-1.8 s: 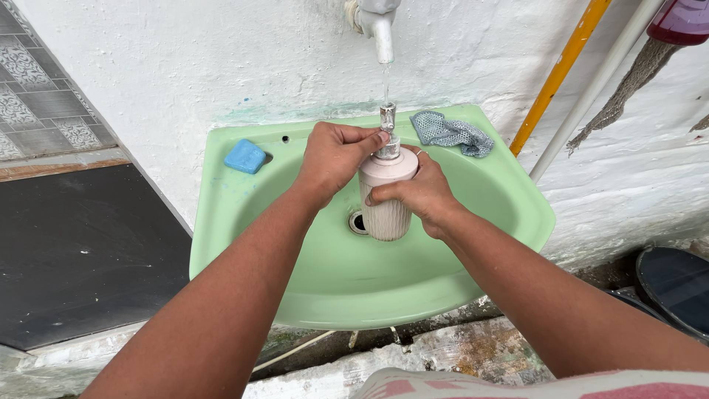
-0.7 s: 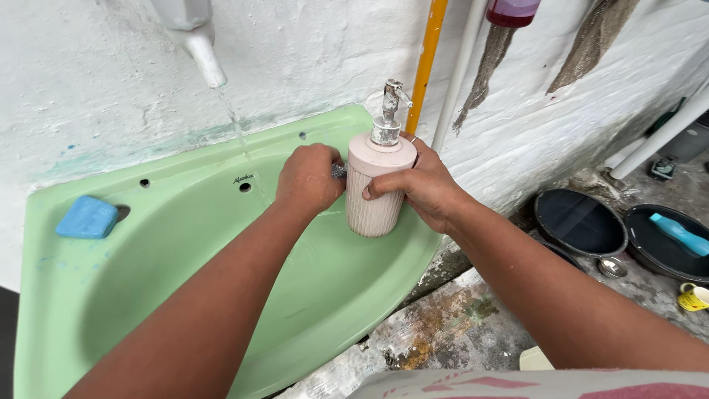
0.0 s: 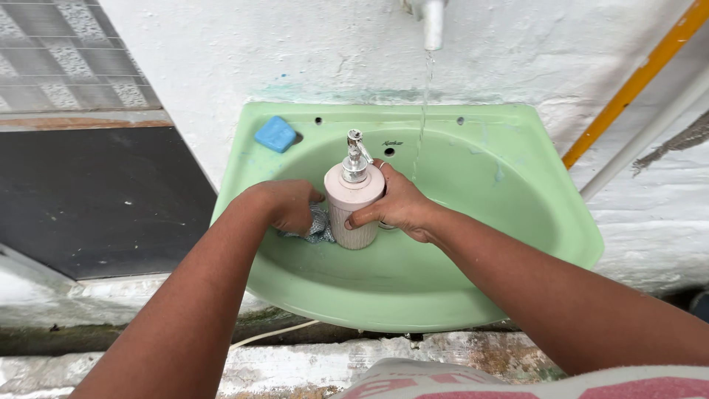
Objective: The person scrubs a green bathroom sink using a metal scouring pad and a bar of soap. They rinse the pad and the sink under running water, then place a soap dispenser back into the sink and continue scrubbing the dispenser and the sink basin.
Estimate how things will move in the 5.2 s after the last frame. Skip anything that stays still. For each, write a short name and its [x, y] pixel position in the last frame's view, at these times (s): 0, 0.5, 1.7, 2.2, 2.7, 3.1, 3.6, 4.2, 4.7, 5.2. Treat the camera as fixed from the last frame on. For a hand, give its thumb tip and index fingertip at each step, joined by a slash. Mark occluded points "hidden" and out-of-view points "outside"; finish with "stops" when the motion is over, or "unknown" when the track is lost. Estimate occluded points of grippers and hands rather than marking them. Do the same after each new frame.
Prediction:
pink ribbed soap dispenser: [354, 199] [351, 184] [346, 180] [346, 180] [346, 180] [346, 180] [346, 180] [346, 180] [346, 180] [391, 185]
left hand: [307, 241]/[319, 199] [367, 221]/[330, 155] [362, 142]/[378, 145] [378, 149]/[405, 135] [383, 146]/[407, 138] [381, 145]/[402, 138] [459, 106]/[437, 95] [504, 160]/[496, 130] [485, 194]/[495, 158] [400, 196]/[369, 153]
right hand: [352, 229]/[360, 166] [362, 206]/[351, 164] [433, 157]/[431, 147] [417, 157]/[419, 150] [410, 158]/[407, 146] [407, 154]/[403, 144] [466, 97]/[449, 113] [509, 158]/[504, 147] [498, 194]/[501, 170] [377, 218]/[405, 168]

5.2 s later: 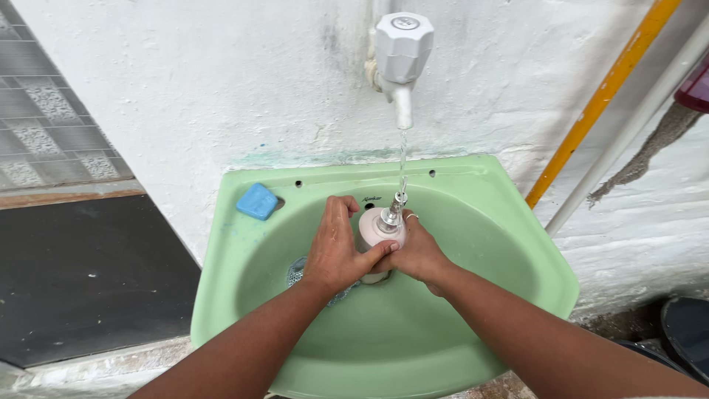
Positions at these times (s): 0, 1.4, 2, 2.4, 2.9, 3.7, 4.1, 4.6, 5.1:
pink ribbed soap dispenser: [381, 234] [509, 143] [492, 145] stops
grey mesh scouring pad: [301, 274] [301, 274] [301, 274] [301, 274] [375, 267] [384, 247] [382, 243] [380, 246] [383, 236]
left hand: [391, 245]/[358, 207] [497, 200]/[472, 135] [422, 235]/[412, 223] [363, 267]/[357, 249] [382, 247]/[390, 245] [338, 203]/[325, 188] [339, 145]/[322, 131] [445, 44]/[393, 28] [435, 65]/[422, 52]
right hand: [370, 267]/[391, 215] [484, 177]/[516, 134] [462, 188]/[511, 153] [395, 241]/[383, 239] [393, 242]/[386, 239] [408, 214]/[398, 229] [399, 218]/[388, 224] [392, 221]/[378, 226] [393, 214]/[381, 218]

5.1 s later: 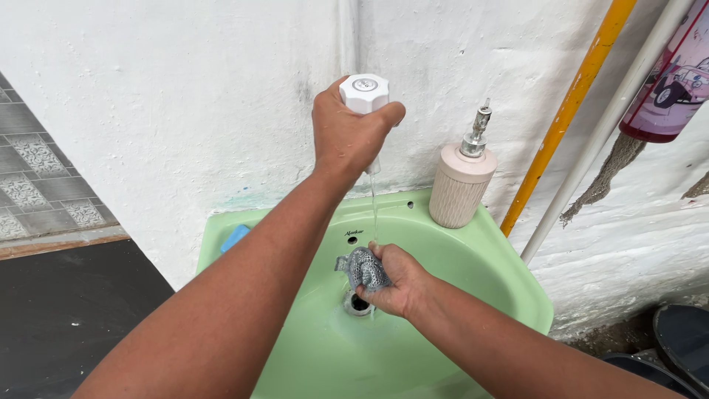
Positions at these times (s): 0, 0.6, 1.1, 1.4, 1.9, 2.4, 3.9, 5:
grey mesh scouring pad: [363, 268] [382, 282] [392, 273] [381, 283] [290, 249] [244, 251] [234, 243] [222, 256]
left hand: [392, 116]/[381, 105] [371, 149]/[331, 103] [349, 196]/[333, 187] [340, 180]/[331, 171] [250, 266]/[222, 239] [254, 280]/[246, 256] [245, 274]/[245, 241] [247, 276]/[246, 240]
right hand: [374, 246]/[363, 250] [369, 229]/[373, 260] [372, 214]/[379, 244] [365, 225]/[363, 254] [289, 232]/[294, 220] [250, 270]/[252, 236] [258, 252]/[259, 237] [257, 261]/[241, 239]

